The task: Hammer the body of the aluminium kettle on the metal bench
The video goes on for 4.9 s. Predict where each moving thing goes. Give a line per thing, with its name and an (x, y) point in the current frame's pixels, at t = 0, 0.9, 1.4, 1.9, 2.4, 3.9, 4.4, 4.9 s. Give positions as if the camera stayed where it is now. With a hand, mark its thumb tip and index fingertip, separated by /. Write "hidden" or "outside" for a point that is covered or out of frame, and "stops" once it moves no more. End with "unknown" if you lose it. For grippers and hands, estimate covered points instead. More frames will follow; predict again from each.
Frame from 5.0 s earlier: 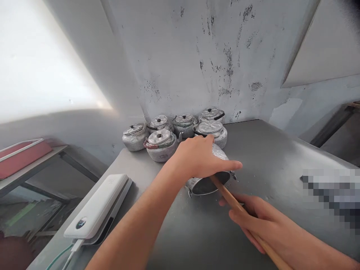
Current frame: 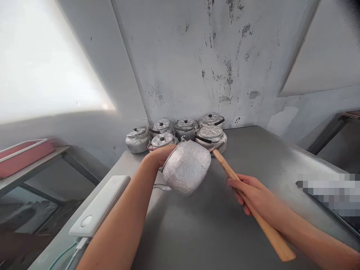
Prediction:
lidless aluminium kettle: hidden hidden hidden (191, 172) (192, 174) (175, 180) (186, 168) (193, 159)
right hand: (226, 179)/(235, 192) (222, 179)/(228, 194) (221, 180)/(225, 194) (221, 181)/(225, 196) (220, 181)/(224, 195) (219, 183)/(227, 200) (224, 184)/(230, 199) (228, 178)/(235, 192)

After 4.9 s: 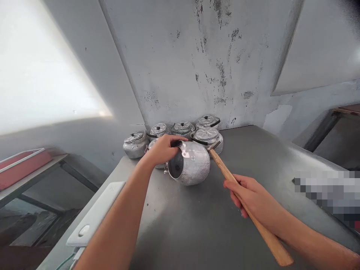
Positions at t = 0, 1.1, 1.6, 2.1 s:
lidless aluminium kettle: (190, 163) (196, 169) (195, 171) (210, 172)
wooden-handled hammer: (239, 191) (249, 178) (239, 193) (229, 209)
left hand: (181, 150)/(189, 143) (190, 130)/(203, 133) (204, 152)/(202, 141) (226, 167)/(215, 141)
right hand: (224, 180)/(231, 194) (242, 166)/(237, 178) unknown

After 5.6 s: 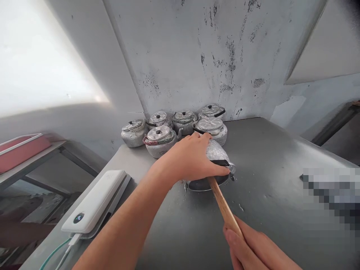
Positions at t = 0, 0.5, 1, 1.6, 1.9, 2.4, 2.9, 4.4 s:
wooden-handled hammer: hidden hidden (229, 214) (232, 212) (228, 215) (238, 212) (232, 209) (233, 210)

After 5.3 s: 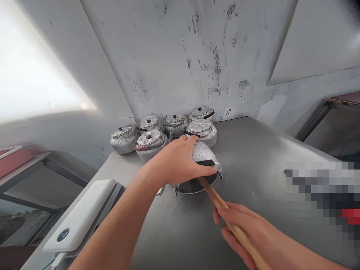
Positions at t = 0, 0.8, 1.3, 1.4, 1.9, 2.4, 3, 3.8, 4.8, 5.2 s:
right hand: (221, 205)/(221, 229) (223, 202)/(212, 221) (217, 218)/(208, 210) (216, 218)/(209, 210) (221, 231)/(205, 200) (216, 225)/(205, 208) (215, 216)/(206, 205) (214, 215)/(208, 203) (215, 217)/(212, 215) (211, 214)/(208, 206)

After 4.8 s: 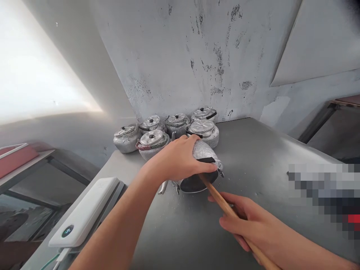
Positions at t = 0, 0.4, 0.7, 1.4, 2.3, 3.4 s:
right hand: (217, 217)/(214, 215) (213, 213)/(210, 205) (215, 213)/(212, 207) (216, 210)/(212, 210) (214, 211)/(210, 214) (215, 214)/(215, 221)

